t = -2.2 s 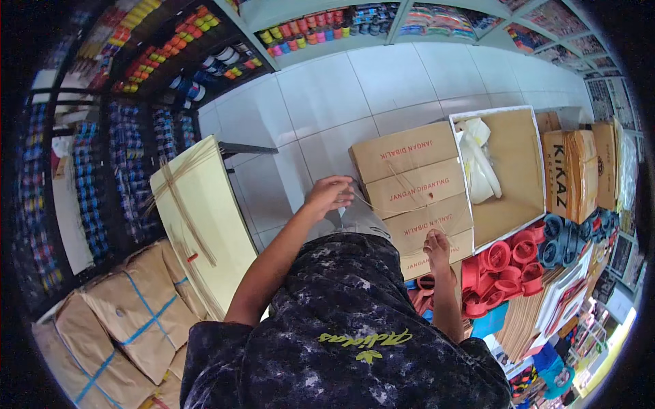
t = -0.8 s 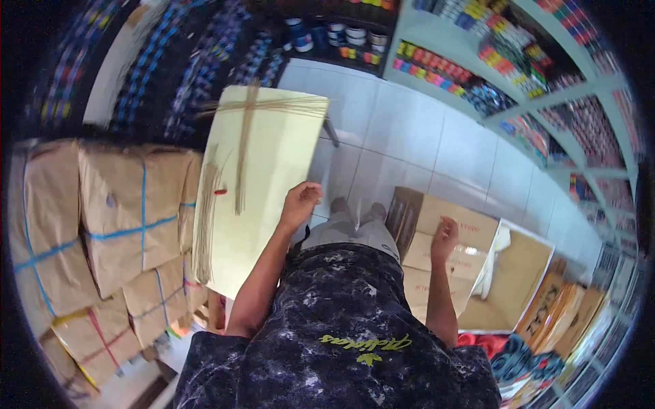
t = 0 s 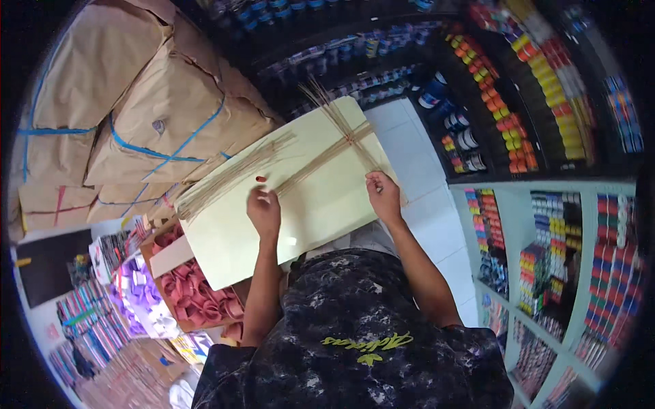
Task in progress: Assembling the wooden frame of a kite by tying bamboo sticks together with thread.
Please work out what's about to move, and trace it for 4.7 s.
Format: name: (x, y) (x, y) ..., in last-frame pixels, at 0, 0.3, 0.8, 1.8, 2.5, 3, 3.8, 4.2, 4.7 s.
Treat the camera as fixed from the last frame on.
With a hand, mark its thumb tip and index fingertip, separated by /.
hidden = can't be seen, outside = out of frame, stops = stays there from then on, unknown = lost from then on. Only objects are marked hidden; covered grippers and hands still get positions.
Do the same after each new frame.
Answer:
small red thread spool: (261, 179) (257, 185) (334, 179) (323, 222) (333, 232) (406, 239) (464, 230) (403, 188) (441, 168)
left hand: (272, 195)/(265, 187) (258, 187)/(251, 178) (330, 191)/(327, 175) (330, 236)/(328, 216) (324, 210)/(331, 212) (399, 224)/(405, 230) (465, 229)/(465, 233) (403, 184)/(402, 193) (445, 176)/(446, 162)
right hand: (368, 182)/(368, 177) (338, 174)/(335, 169) (350, 183)/(345, 170) (338, 229)/(338, 221) (342, 238)/(344, 238) (441, 218)/(439, 219) (521, 230)/(521, 230) (541, 240)/(539, 245) (476, 242)/(479, 240)

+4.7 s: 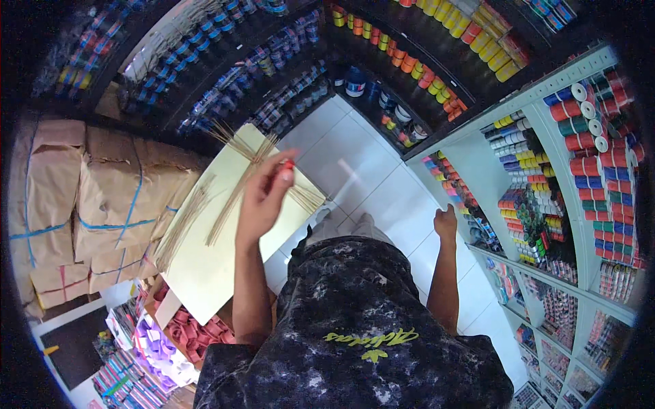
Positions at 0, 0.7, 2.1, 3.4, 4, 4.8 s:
small red thread spool: (288, 166) (348, 149) (365, 176) (352, 174) (324, 165) (234, 162)
left hand: (292, 172)/(295, 156) (351, 153)/(356, 142) (365, 180)/(374, 167) (339, 168)/(350, 158) (322, 167)/(326, 154) (213, 168)/(220, 152)
right hand: (435, 211)/(438, 208) (376, 187)/(365, 192) (383, 178)/(367, 169) (402, 178)/(391, 162) (400, 191)/(390, 191) (418, 182)/(417, 176)

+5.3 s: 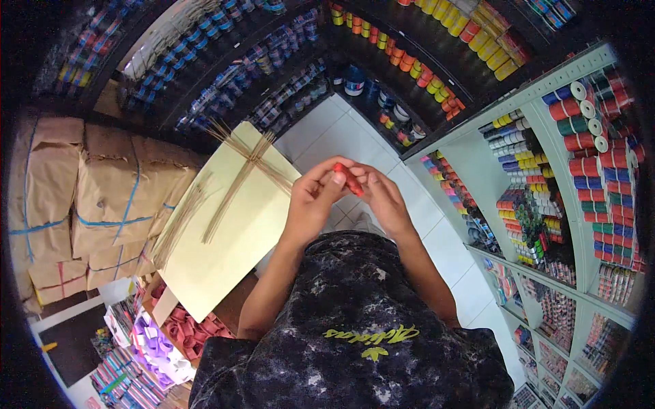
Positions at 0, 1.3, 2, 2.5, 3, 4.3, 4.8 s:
small red thread spool: (347, 178) (353, 194) (321, 192) (308, 196) (197, 205) (201, 215) (197, 213)
left hand: (341, 174)/(351, 162) (358, 203)/(359, 188) (324, 190)/(322, 187) (311, 195)/(315, 198) (191, 205)/(205, 203) (202, 219)/(188, 211) (254, 202)/(256, 190)
right hand: (371, 174)/(351, 165) (355, 199)/(344, 172) (335, 202)/(335, 198) (321, 207)/(343, 219) (349, 194)/(361, 211) (321, 182)/(317, 167) (315, 197)/(299, 200)

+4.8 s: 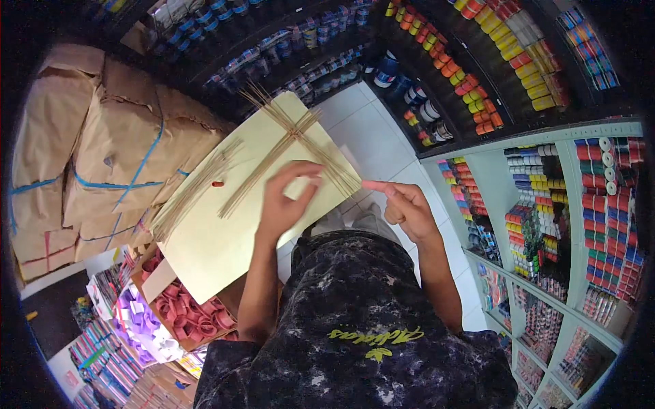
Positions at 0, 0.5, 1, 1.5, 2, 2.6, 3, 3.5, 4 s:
left hand: (316, 182)/(320, 169) (375, 208)/(378, 198) (325, 180)/(323, 175) (213, 158)/(214, 158) (403, 197)/(405, 168) (490, 181)/(504, 158) (440, 144)/(442, 137) (450, 171)/(459, 134) (457, 168)/(460, 162)
right hand: (389, 187)/(366, 187) (383, 208)/(372, 210) (430, 191)/(429, 189) (508, 179)/(508, 175) (535, 170)/(534, 166) (485, 172)/(484, 168) (486, 163)/(485, 161) (470, 161)/(468, 161) (467, 171)/(466, 168)

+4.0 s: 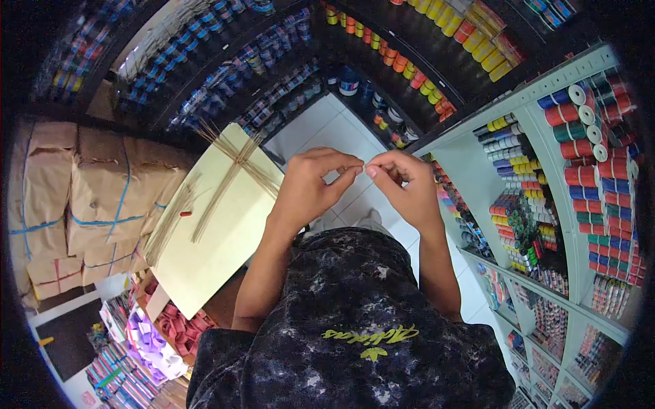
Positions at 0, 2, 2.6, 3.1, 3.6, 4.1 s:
left hand: (354, 171)/(359, 164) (353, 172)/(353, 169) (350, 189)/(349, 183) (344, 191)/(341, 187) (345, 193)/(341, 190) (359, 178)/(374, 154)
right hand: (372, 172)/(373, 169) (373, 179)/(374, 174) (377, 171)/(378, 174) (377, 181)/(378, 181) (388, 174)/(387, 173) (376, 210)/(377, 205)

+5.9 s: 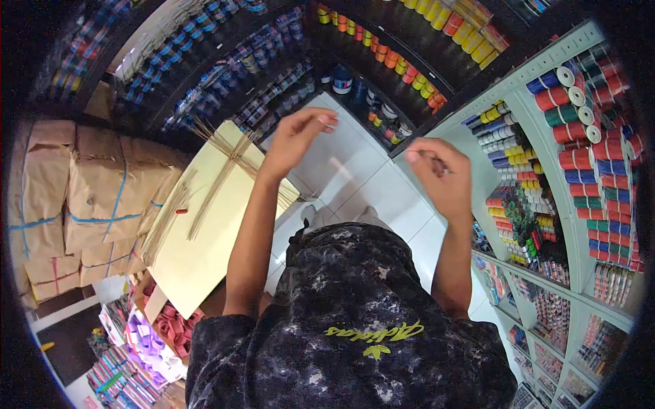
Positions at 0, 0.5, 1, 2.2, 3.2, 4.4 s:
left hand: (325, 120)/(335, 115) (360, 169)/(364, 167) (324, 165)/(328, 168) (348, 155)/(351, 143) (354, 152)/(356, 148) (359, 153)/(360, 137)
right hand: (412, 158)/(413, 151) (388, 155)/(389, 149) (415, 143)/(416, 140) (381, 145)/(383, 140) (374, 152)/(376, 148) (368, 151)/(373, 144)

